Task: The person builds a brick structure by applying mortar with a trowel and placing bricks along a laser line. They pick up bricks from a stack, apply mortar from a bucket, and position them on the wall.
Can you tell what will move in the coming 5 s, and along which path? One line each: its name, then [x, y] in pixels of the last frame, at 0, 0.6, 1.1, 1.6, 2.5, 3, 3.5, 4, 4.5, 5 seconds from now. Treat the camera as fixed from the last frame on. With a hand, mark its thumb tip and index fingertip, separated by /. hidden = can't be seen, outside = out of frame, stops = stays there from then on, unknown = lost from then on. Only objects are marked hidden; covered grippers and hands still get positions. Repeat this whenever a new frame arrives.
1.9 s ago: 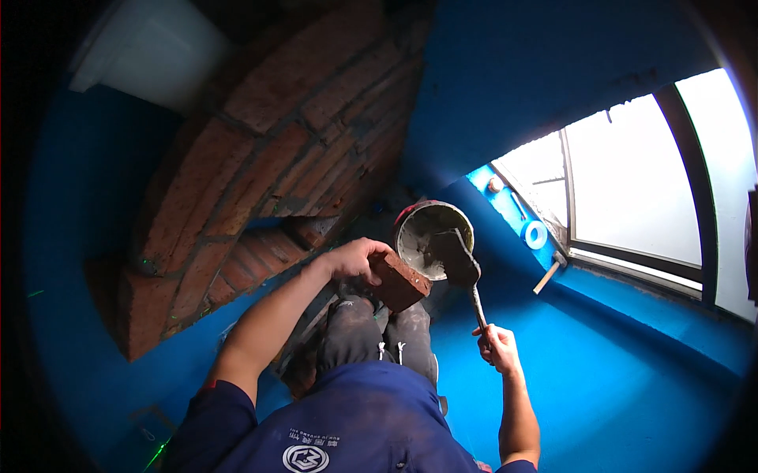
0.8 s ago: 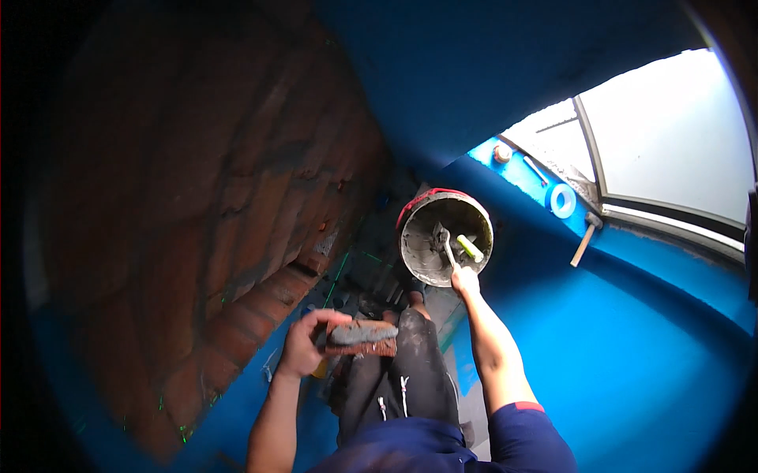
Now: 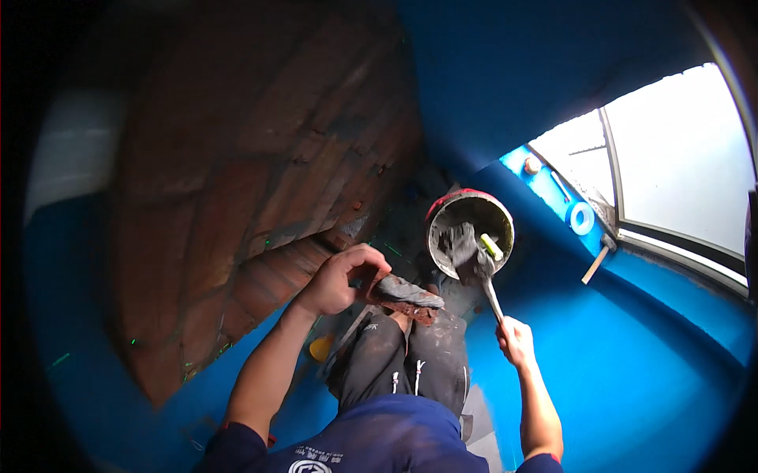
red brick: [403, 297] [419, 324] [407, 328] [426, 303] [438, 280] [406, 329] [366, 310] outside outside outside
metal bricklaying trowel: [488, 285] [480, 325] [512, 327] [475, 327] [461, 314] [513, 342] [489, 305] [506, 310] [523, 315] [521, 310]
left hand: [378, 299]/[387, 272] [391, 318]/[409, 299] [382, 318]/[380, 306] [420, 316]/[407, 276] [432, 301]/[409, 264] [369, 323]/[372, 293] [323, 334]/[312, 270] unknown
right hand: [503, 318]/[501, 337] [524, 382]/[538, 388] [520, 404]/[524, 400] [494, 377]/[507, 374] [461, 366]/[474, 360] [541, 406]/[548, 396] [503, 369]/[507, 367] [496, 362]/[493, 364] [504, 361]/[498, 372] [502, 356]/[497, 368]

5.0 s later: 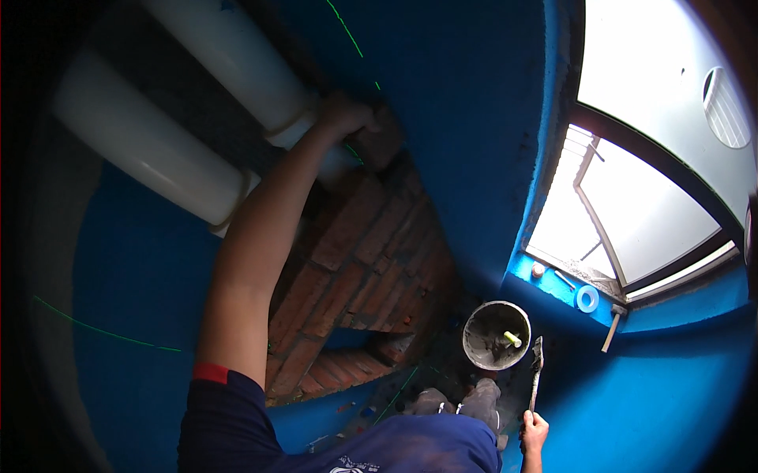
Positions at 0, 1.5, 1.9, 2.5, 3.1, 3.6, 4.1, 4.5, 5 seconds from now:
red brick: [377, 140] [389, 162] [392, 166] [390, 164] [397, 166] [401, 174] [398, 175] [394, 174] [389, 174]
metal bricklaying trowel: [537, 371] [531, 369] [525, 363] [516, 352] [456, 214] [437, 174] [445, 206] [453, 229] [410, 233]
left hand: [378, 126]/[371, 104] [390, 159]/[383, 136] [391, 164]/[384, 142] [386, 144]/[377, 133] [385, 148]/[371, 140] [393, 156]/[382, 144] [391, 157]/[379, 149] [388, 161]/[373, 151] [387, 158]/[372, 154]
right hand: [527, 412]/[525, 424] [524, 408]/[522, 421] [520, 402]/[520, 415] [515, 392]/[513, 404] [496, 267]/[498, 264] [477, 213]/[481, 213] [473, 244]/[476, 243] [461, 273]/[458, 283] [397, 274]/[395, 282]

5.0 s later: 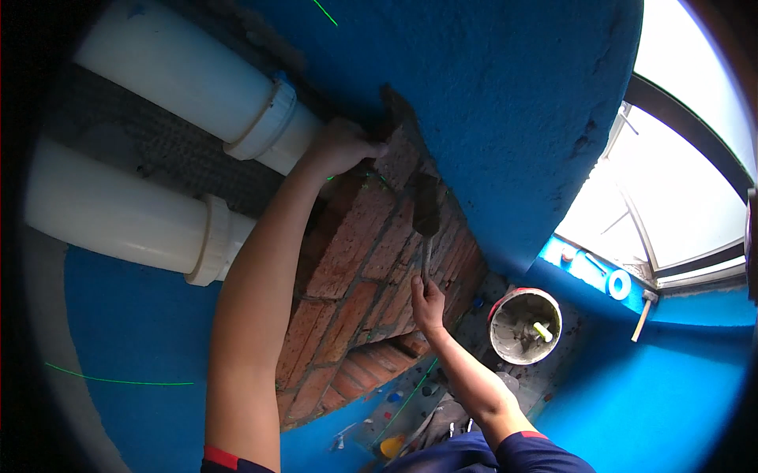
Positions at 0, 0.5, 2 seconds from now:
metal bricklaying trowel: [426, 229] [431, 221] [526, 339]
left hand: [387, 150]/[369, 146] [387, 149]/[371, 140] [424, 436]/[419, 427]
right hand: [415, 279]/[413, 286] [417, 270]/[416, 287] [531, 367]/[534, 389]

